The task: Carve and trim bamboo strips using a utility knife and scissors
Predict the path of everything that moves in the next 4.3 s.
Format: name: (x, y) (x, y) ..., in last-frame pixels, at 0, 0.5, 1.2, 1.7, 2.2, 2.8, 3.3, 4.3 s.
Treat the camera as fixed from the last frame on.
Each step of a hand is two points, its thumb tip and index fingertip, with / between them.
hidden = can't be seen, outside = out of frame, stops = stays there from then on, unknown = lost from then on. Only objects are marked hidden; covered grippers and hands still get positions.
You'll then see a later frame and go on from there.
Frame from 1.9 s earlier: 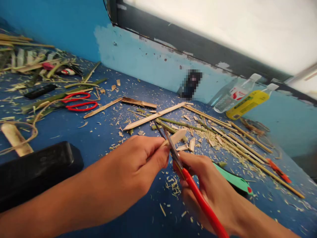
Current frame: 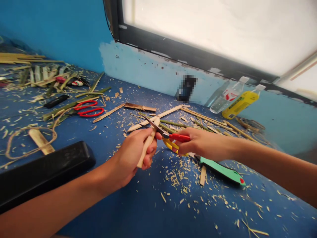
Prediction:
red and yellow handled scissors: (169, 138) (189, 161) (204, 177) (204, 187) (205, 196) (206, 199) (209, 212) (221, 237)
short pointed bamboo strip: (148, 141) (165, 153) (193, 161) (199, 171) (203, 183) (203, 185) (203, 211) outside
left hand: (153, 130)/(160, 140) (171, 137)/(177, 159) (195, 164)/(193, 182) (204, 172)/(194, 197) (211, 186)/(208, 206) (208, 192)/(203, 208) unknown
right hand: (177, 153)/(183, 153) (193, 174)/(182, 158) (202, 207)/(204, 166) outside/(195, 163) outside/(195, 162) outside/(200, 171) (201, 226)/(203, 173) outside/(212, 199)

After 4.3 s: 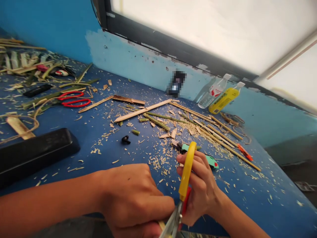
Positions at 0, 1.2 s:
red and yellow handled scissors: (181, 202) (179, 179)
short pointed bamboo strip: (162, 227) (170, 160)
left hand: (166, 230)/(156, 228) (165, 165)/(164, 172)
right hand: (172, 206)/(176, 172) (170, 190)/(171, 163)

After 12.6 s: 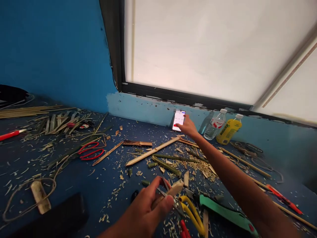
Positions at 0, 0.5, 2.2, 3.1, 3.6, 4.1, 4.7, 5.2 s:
red and yellow handled scissors: (180, 213) (183, 208) (197, 233) outside outside outside outside outside
short pointed bamboo strip: (170, 194) (165, 183) (182, 214) (185, 237) (183, 229) (184, 227) (186, 230) (184, 228)
left hand: (177, 191)/(175, 192) (168, 177)/(165, 190) outside outside outside outside outside outside
right hand: (176, 124)/(178, 122) outside/(186, 208) outside/(199, 237) outside/(198, 227) outside/(196, 219) outside/(196, 209) outside/(200, 234) outside

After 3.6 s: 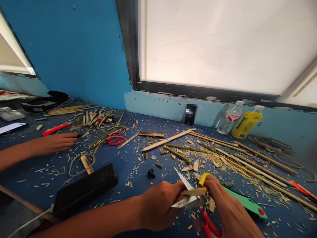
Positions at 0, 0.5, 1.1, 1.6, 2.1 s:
red and yellow handled scissors: (201, 204) (202, 203) (201, 207) (200, 207) (193, 208)
short pointed bamboo strip: (188, 193) (189, 191) (191, 193) (189, 193) (184, 203)
left hand: (187, 204)/(185, 206) (191, 202)/(191, 205) (186, 200)/(190, 211) (184, 200)/(188, 208) (200, 220)/(190, 200)
right hand: (202, 214)/(200, 188) (199, 214)/(200, 180) (206, 218)/(202, 198) (208, 220)/(204, 210) (208, 218)/(195, 182)

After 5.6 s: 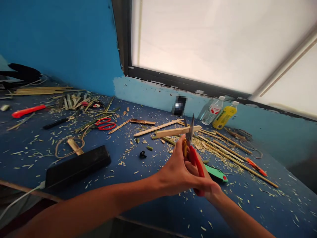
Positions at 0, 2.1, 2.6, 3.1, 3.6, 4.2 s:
red and yellow handled scissors: (190, 149) (186, 170) (185, 168) (194, 171) (190, 172) (185, 175)
short pointed bamboo strip: (177, 132) (178, 155) (174, 149) (169, 147) (168, 162) (169, 160)
left hand: (213, 193)/(187, 137) (175, 157)/(174, 160) (167, 147)/(168, 151) (172, 146)/(171, 164) (179, 160)/(169, 176) (178, 152)/(178, 170)
right hand: (183, 157)/(178, 153) (180, 196)/(193, 156) (180, 198)/(185, 154) (206, 199)/(185, 164) unknown

